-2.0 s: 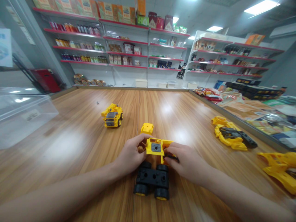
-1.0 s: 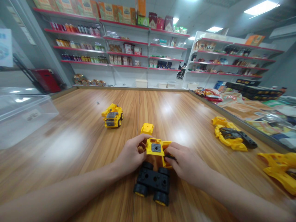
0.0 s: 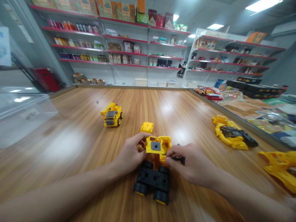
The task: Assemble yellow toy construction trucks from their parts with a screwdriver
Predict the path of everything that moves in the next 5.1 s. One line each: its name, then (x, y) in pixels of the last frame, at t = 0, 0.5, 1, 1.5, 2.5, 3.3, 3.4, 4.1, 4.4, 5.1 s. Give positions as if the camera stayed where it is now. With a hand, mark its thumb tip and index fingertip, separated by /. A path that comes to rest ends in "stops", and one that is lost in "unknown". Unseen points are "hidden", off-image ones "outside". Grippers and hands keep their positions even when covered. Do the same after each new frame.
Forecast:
yellow toy truck cab: (154, 146) (156, 150) (156, 154) stops
yellow dump bed: (166, 147) (163, 139) stops
left hand: (151, 150)/(154, 139) (150, 152)/(156, 143) (150, 155)/(158, 147) (149, 154)/(157, 145) (149, 155)/(161, 145) (149, 155)/(161, 145) (149, 155)/(162, 145) (150, 154)/(162, 145) (149, 155)/(163, 145) (150, 156)/(162, 158)
right hand: (168, 160)/(168, 163) (169, 155)/(162, 152) (166, 158)/(164, 156) (165, 159)/(165, 155) (171, 160)/(166, 158) (169, 159)/(168, 163) (169, 160)/(167, 161) (169, 160)/(168, 164) (169, 160)/(167, 164) (166, 161)/(172, 173)

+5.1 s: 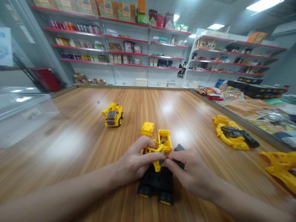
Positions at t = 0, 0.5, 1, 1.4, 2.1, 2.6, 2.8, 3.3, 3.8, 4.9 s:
yellow toy truck cab: (157, 154) (155, 155) (155, 155) (155, 155) (155, 156) (156, 157) (156, 157) (156, 157) (156, 156) (159, 149)
left hand: (151, 156)/(163, 158) (148, 156)/(158, 146) (155, 156)/(157, 145) (155, 156)/(158, 147) (156, 158)/(159, 147) (157, 159)/(159, 148) (157, 158)/(159, 151) (157, 160)/(159, 152) (157, 160)/(159, 152) (148, 162)/(156, 139)
right hand: (167, 161)/(173, 173) (171, 160)/(170, 164) (168, 162)/(169, 164) (169, 161)/(173, 169) (171, 164)/(169, 166) (170, 164)/(173, 172) (170, 163)/(175, 172) (168, 163)/(177, 174) (168, 162)/(175, 174) (172, 158)/(170, 150)

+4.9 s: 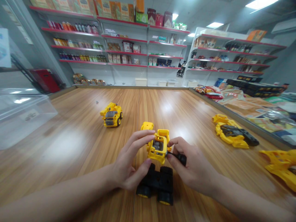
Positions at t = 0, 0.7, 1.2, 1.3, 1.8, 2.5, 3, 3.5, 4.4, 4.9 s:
yellow toy truck cab: (158, 149) (159, 153) (160, 156) (160, 156) (163, 156) (166, 153) (164, 161) stops
black wheeled truck chassis: (155, 183) (155, 183) (155, 183) (155, 183) (155, 183) (151, 167) (150, 165) (150, 168) (149, 170) (149, 170)
black screwdriver: (179, 158) (180, 159) (181, 161) (181, 161) (186, 159) (188, 157) (183, 161) (182, 162) (181, 162) (180, 156)
left hand: (147, 162)/(154, 139) (153, 165)/(156, 142) (157, 168)/(158, 150) (157, 169)/(158, 151) (154, 182)/(152, 139) (151, 179)/(155, 159) (153, 177)/(153, 156) (150, 179)/(165, 153) (154, 183)/(164, 165) (155, 182)/(163, 165)
right hand: (171, 157)/(169, 150) (163, 167)/(164, 147) (163, 173)/(164, 143) (164, 174)/(164, 144) (169, 172)/(169, 146) (173, 167)/(170, 143) (173, 174)/(167, 152) (173, 175)/(167, 153) (171, 174)/(164, 151) (177, 157)/(168, 144)

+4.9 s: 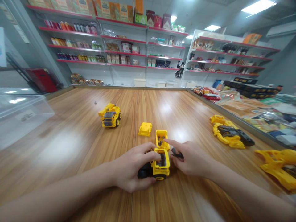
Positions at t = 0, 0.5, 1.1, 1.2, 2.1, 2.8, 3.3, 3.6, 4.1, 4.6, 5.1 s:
yellow toy truck cab: (161, 162) (161, 162) (163, 162) (162, 162) (149, 131) (154, 139) (152, 136) stops
black wheeled truck chassis: (148, 171) (147, 171) (149, 173) (148, 173) (147, 151) (150, 156) stops
black screwdriver: (178, 156) (177, 147) (176, 150) (176, 150) (182, 150) (166, 158) (165, 160) hidden hidden hidden (163, 160)
yellow dump bed: (162, 139) (171, 146) (171, 146) (171, 146) (172, 142) stops
small gray screw: hidden hidden hidden hidden (168, 145) (156, 156) hidden hidden hidden hidden hidden
left hand: (153, 182)/(161, 166) (153, 182)/(162, 165) (154, 187)/(161, 167) (154, 186)/(161, 166) (148, 144)/(152, 136) (150, 145)/(160, 153) (148, 143)/(158, 148) (149, 143)/(159, 148) (149, 143)/(159, 148) (148, 143)/(159, 149) (149, 144)/(160, 151)
right hand: (175, 157)/(166, 144) (172, 148)/(171, 150) (173, 150)/(169, 150) (172, 150)/(170, 150) (171, 149)/(171, 147) (158, 161)/(161, 157) (163, 161)/(158, 158) (163, 169)/(152, 164) (165, 172)/(151, 163) (166, 167)/(155, 158) (167, 165)/(157, 158)

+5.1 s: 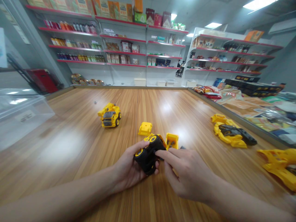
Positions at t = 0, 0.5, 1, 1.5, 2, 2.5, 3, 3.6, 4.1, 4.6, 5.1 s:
yellow toy truck cab: (152, 136) (152, 136) (151, 136) (151, 137) (146, 136) (149, 149) (154, 161) (145, 136) (149, 135) (151, 130) (153, 130)
black wheeled truck chassis: (149, 154) (149, 154) (148, 154) (149, 155) (148, 157) (149, 168) (154, 179) (148, 153) (149, 152) (151, 146) (152, 146)
black screwdriver: (163, 160) (165, 160) (167, 157) (163, 158) (166, 158) (169, 157) (164, 156) (159, 155) (161, 154) (167, 149) (167, 150)
left hand: (149, 144)/(160, 151) (149, 143)/(160, 150) (148, 143)/(158, 147) (149, 144)/(160, 148) (149, 155)/(144, 142) (149, 173)/(143, 150) (152, 185)/(149, 165) (146, 149)/(142, 139) (144, 143)/(145, 134) (147, 139)/(147, 139) (150, 149)/(150, 140)
right hand: (167, 166)/(157, 158) (165, 165)/(158, 159) (168, 160)/(157, 153) (166, 161)/(154, 157) (163, 162)/(163, 155) (163, 158)/(162, 152) (165, 149)/(159, 157) (160, 151)/(163, 162) (163, 153)/(169, 170) (164, 153)/(166, 159) (166, 150)/(170, 165)

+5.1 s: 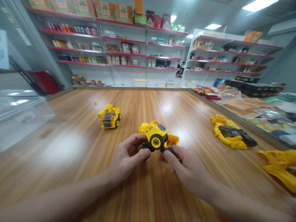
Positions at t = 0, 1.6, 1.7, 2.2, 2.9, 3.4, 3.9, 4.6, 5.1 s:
yellow toy truck cab: (153, 131) (156, 146) (158, 151) (158, 154) (159, 154) (158, 161) (158, 160) (159, 162) (157, 164)
black wheeled truck chassis: (152, 147) (149, 160) (148, 164) (149, 163) (151, 166) (147, 170) (147, 167) (149, 169) (148, 169)
black screwdriver: (166, 151) (182, 146) (186, 140) (186, 138) (187, 142) (187, 144) (190, 149) (181, 158) (178, 162)
gray cab roof piece: (183, 150) (183, 150) (183, 150) (183, 150) (183, 150) (185, 148) (189, 148) (167, 156) (166, 160)
left hand: (149, 151)/(149, 141) (151, 167)/(147, 154) (150, 170)/(148, 158) unknown
right hand: (165, 152)/(170, 166) (179, 146)/(179, 150) (185, 141)/(184, 145) (182, 137)/(181, 143) (182, 147)/(187, 145) (181, 146)/(185, 146) (182, 149)/(195, 150) (171, 166)/(170, 152) (169, 172)/(167, 156)

